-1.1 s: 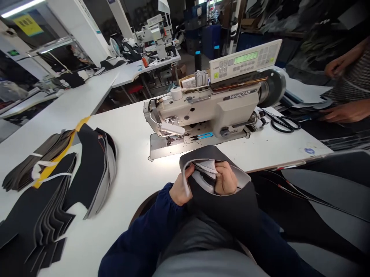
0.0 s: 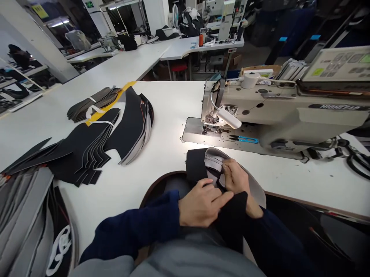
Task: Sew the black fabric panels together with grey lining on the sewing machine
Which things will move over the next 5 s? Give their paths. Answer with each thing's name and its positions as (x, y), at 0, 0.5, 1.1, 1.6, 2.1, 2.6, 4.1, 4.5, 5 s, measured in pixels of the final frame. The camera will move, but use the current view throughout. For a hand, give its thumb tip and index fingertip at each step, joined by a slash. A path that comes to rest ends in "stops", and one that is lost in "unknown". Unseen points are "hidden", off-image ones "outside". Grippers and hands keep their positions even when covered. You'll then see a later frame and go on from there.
black fabric panel with grey lining: (225, 192) (181, 191) (138, 213) (116, 200) (165, 152) (174, 136) (189, 120) (188, 122) (188, 124)
left hand: (221, 215)/(235, 201) (152, 171)/(157, 173) (153, 188)/(157, 183) (155, 149)/(146, 153) (158, 127)/(160, 129) (188, 158)/(192, 151) (194, 139)/(197, 138) unknown
right hand: (225, 166)/(223, 171) (206, 154)/(207, 161) (147, 231)/(154, 206) (108, 234)/(118, 229) (185, 164)/(187, 168) (197, 157)/(194, 157) (346, 104)/(338, 92) (336, 87)/(333, 84) (351, 92)/(331, 88)

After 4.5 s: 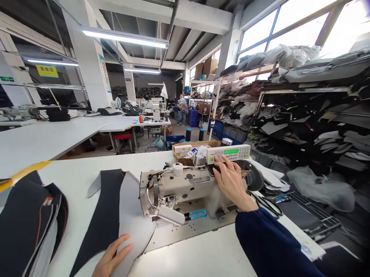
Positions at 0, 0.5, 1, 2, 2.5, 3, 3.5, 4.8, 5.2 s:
black fabric panel with grey lining: (120, 217) (121, 217) (117, 216) (117, 216) (117, 215) (114, 215) stops
right hand: (216, 170)/(214, 167) (222, 181)/(214, 177) (148, 252)/(141, 241) (145, 254)/(140, 248) (144, 252)/(139, 252) (147, 246)/(142, 247) (148, 241)/(143, 240) (149, 246)/(144, 243) (149, 244)/(144, 241)

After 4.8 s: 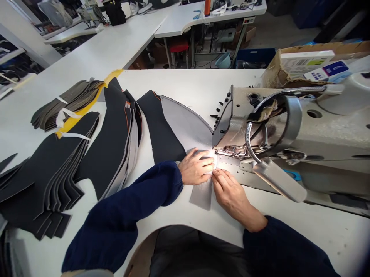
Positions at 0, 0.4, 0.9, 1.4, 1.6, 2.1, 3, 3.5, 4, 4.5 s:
black fabric panel with grey lining: (182, 138) (180, 138) (181, 135) (181, 131) (180, 130) (179, 128) (166, 139) (168, 188) (162, 195) (177, 204)
left hand: (211, 174)/(214, 167) (209, 169)/(211, 167) (210, 167)/(211, 164) (211, 161)/(213, 159) (211, 157)/(213, 155) (213, 160)/(213, 152) (183, 179)/(183, 175) (183, 264)/(189, 236) (174, 223)/(171, 222) (210, 258)/(218, 246)
right hand: (218, 183)/(211, 176) (217, 181)/(211, 174) (216, 177)/(210, 170) (221, 186)/(213, 180) (220, 186)/(213, 180) (224, 195)/(215, 186) (210, 211)/(203, 198) (192, 235)/(192, 212) (184, 251)/(181, 233) (207, 260)/(208, 228)

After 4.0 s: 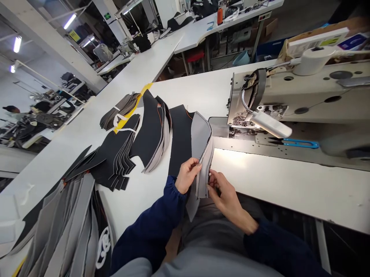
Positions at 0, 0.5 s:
black fabric panel with grey lining: (194, 150) (203, 159)
left hand: (202, 164)/(200, 169) (229, 189)/(235, 185)
right hand: (210, 184)/(207, 171) (227, 191)/(227, 176)

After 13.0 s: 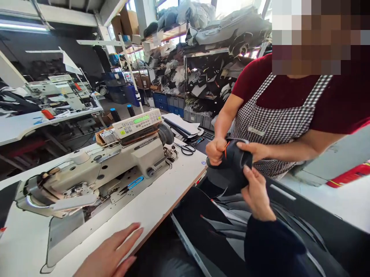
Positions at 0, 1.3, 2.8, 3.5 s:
black fabric panel with grey lining: (231, 168) (205, 188) (207, 171) (196, 176)
right hand: (244, 167)/(241, 165) (208, 197)/(206, 190) (191, 194)/(187, 193) (191, 181)/(188, 176)

